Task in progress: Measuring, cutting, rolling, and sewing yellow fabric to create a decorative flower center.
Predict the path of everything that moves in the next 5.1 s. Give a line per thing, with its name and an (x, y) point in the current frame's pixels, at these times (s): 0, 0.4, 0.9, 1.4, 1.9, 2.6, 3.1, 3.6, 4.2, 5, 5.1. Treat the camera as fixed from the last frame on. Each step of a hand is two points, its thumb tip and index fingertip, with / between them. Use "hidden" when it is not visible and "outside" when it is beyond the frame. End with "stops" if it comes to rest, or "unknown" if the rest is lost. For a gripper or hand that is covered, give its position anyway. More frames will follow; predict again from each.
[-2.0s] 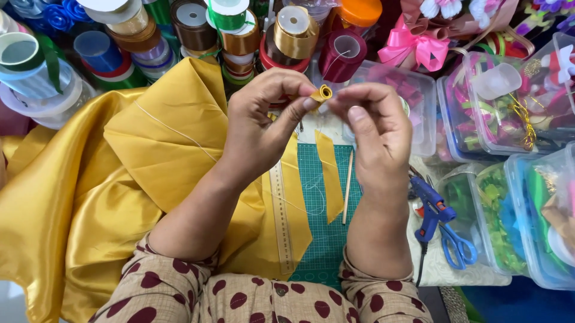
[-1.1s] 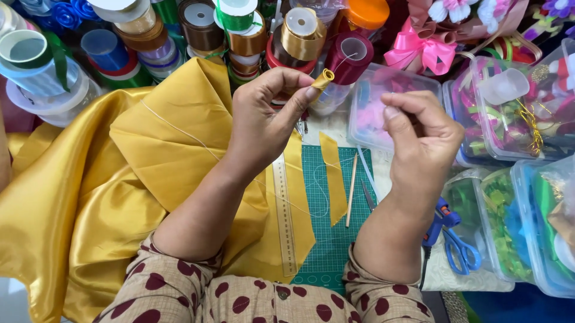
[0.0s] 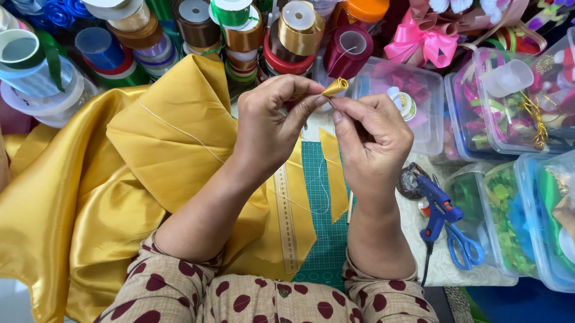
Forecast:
rolled yellow fabric bud: (336, 87) (340, 89) (339, 87) (343, 96) (348, 96) (356, 137) (245, 36) (167, 19) (286, 49) (251, 32) (249, 31)
sewing needle with white thread: (330, 100) (329, 99) (330, 100) (332, 104) (334, 105) (346, 134) (383, 105) (338, 109) (282, 114) (394, 63) (394, 63)
left hand: (326, 98)/(321, 92) (327, 96)/(324, 92) (328, 92)/(326, 91) (331, 99)/(333, 95) (332, 103)/(334, 102) (339, 135)/(344, 136) (247, 52)/(250, 51) (154, 9)/(160, 21) (280, 59)/(280, 57) (247, 42)/(250, 41) (243, 41)/(246, 41)
right hand: (336, 107)/(334, 99) (336, 107)/(334, 99) (334, 101)/(331, 99) (336, 104)/(349, 101) (330, 112)/(355, 92) (357, 116)/(352, 115) outside/(567, 179) unknown

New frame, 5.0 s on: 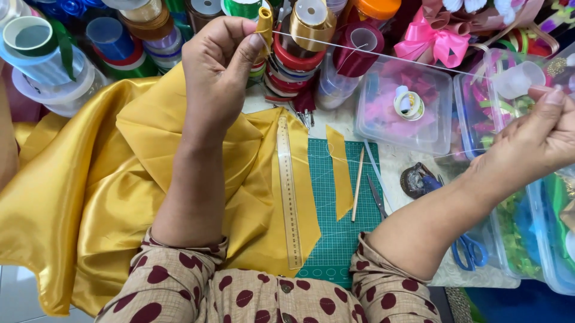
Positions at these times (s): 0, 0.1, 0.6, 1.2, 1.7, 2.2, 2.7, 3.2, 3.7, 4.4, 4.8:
rolled yellow fabric bud: (264, 25) (262, 23) (260, 21) (260, 20) (339, 77) (335, 75) (343, 106) (347, 117) (358, 138) (360, 79) (366, 79)
sewing needle with white thread: (404, 61) (404, 61) (405, 64) (433, 117) (331, 95) (342, 92) (346, 106) (349, 117) (351, 122) (347, 86) (352, 88)
left hand: (260, 35)/(262, 34) (256, 34)/(259, 34) (254, 33)/(256, 33) (257, 34)/(257, 36) (330, 84)/(330, 83) (325, 83)/(321, 87) (337, 104)/(336, 103) (344, 118)/(340, 113) (345, 126)/(347, 129) (344, 85)/(344, 80) (353, 94)/(352, 82)
right hand: (558, 95)/(527, 97) (561, 97)/(532, 97) (561, 96)/(535, 92) (464, 116)/(452, 104) (325, 103)/(330, 77) (349, 98)/(349, 96) (348, 104)/(350, 103) (352, 110)/(353, 111) (349, 119)/(352, 115) (351, 87)/(350, 80) (359, 88)/(355, 83)

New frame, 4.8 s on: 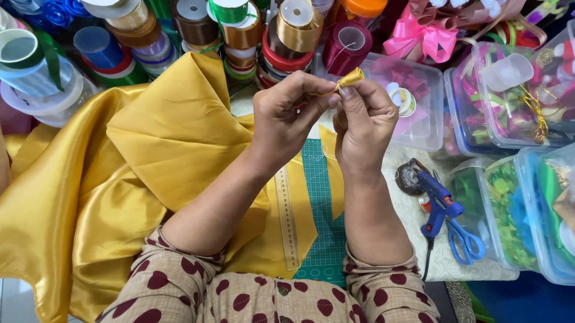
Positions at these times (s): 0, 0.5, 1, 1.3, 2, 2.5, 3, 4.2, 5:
rolled yellow fabric bud: (350, 78) (352, 78) (350, 82) (343, 80) (334, 74) (342, 92) (351, 105) (343, 120) (333, 79)
sewing needle with white thread: (338, 88) (339, 89) (336, 89) (332, 87) (322, 85) (334, 95) (341, 102) (338, 108) (329, 88)
left hand: (338, 94)/(335, 82) (339, 99)/(345, 88) (329, 90)/(339, 77) (323, 89)/(335, 82) (318, 87)/(322, 80) (323, 88)/(330, 88) (336, 102)/(340, 100) (335, 112)/(338, 112) (322, 81)/(323, 77)
right hand: (344, 87)/(341, 82) (344, 86)/(340, 83) (339, 91)/(336, 89) (336, 89)/(331, 87) (330, 91)/(325, 88) (344, 93)/(340, 97) (340, 91)/(336, 92) (347, 98)/(345, 98) (342, 90)/(332, 87)

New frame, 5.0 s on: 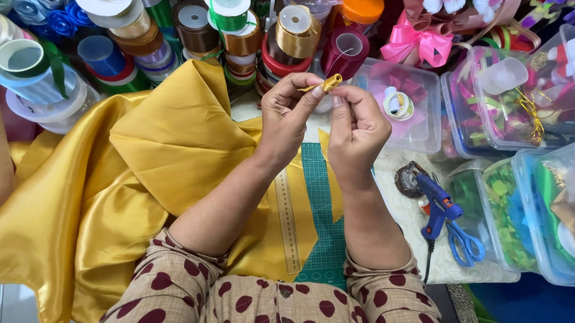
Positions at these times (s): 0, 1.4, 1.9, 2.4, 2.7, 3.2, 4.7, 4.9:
rolled yellow fabric bud: (332, 83) (14, 50) (17, 50) (185, 53) (305, 55) (340, 76) (348, 84) (350, 86)
sewing needle with white thread: (328, 92) hidden hidden (338, 220) (343, 153) (337, 95) (340, 97) (340, 100)
left hand: (321, 85)/(322, 81) (20, 41)/(6, 31) (23, 39)/(14, 29) (143, 24)/(161, 32) (293, 74)/(299, 77) (329, 89)/(333, 86) (341, 93)/(342, 89) (341, 95)/(342, 91)

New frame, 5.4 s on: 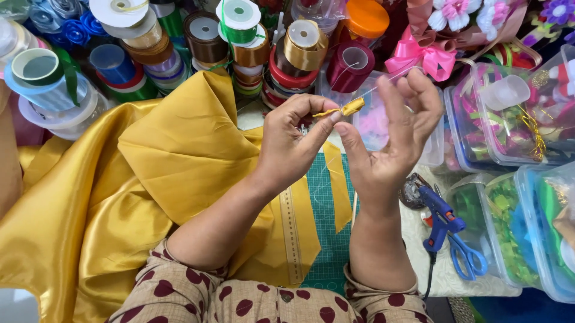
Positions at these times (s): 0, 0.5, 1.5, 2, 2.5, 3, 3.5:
rolled yellow fabric bud: (352, 107) (345, 101) (349, 108) (262, 37) (293, 42) (304, 68) (276, 51)
sewing needle with white thread: (377, 87) (363, 126) (400, 173) (372, 215) (348, 252) (297, 120) (323, 162)
left hand: (337, 115)/(337, 110) (332, 111)/(329, 107) (336, 116)/(336, 112) (254, 49)/(254, 48) (284, 62)/(290, 56) (291, 83)/(295, 73) (267, 68)/(271, 65)
right hand: (340, 121)/(380, 83) (388, 125)/(393, 116) (481, 228)/(464, 218) unknown

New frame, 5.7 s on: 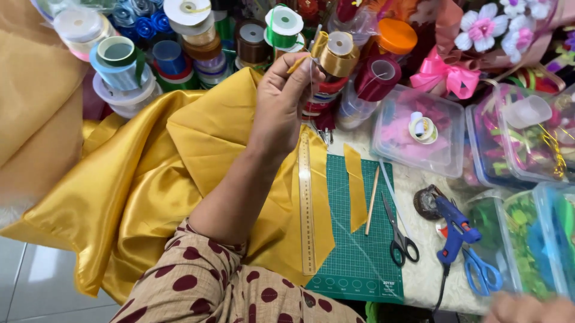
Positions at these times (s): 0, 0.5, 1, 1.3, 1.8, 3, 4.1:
rolled yellow fabric bud: (319, 45) (353, 82) (364, 93) (363, 93) (354, 83) (337, 69) (354, 80)
sewing needle with white thread: (359, 247) (351, 101) (358, 106) (358, 105) (355, 102) (327, 120) (362, 114)
left hand: (307, 65)/(311, 61) (340, 95)/(346, 93) (352, 105)/(356, 103) (352, 104)/(356, 103) (342, 95)/(348, 93) (325, 78)/(325, 73) (344, 90)/(345, 85)
right hand: (557, 310)/(543, 306) (366, 108)/(359, 98) (362, 107)/(360, 101) (361, 107)/(358, 105) (364, 111)/(363, 112) (315, 144)/(310, 145) (396, 121)/(373, 115)

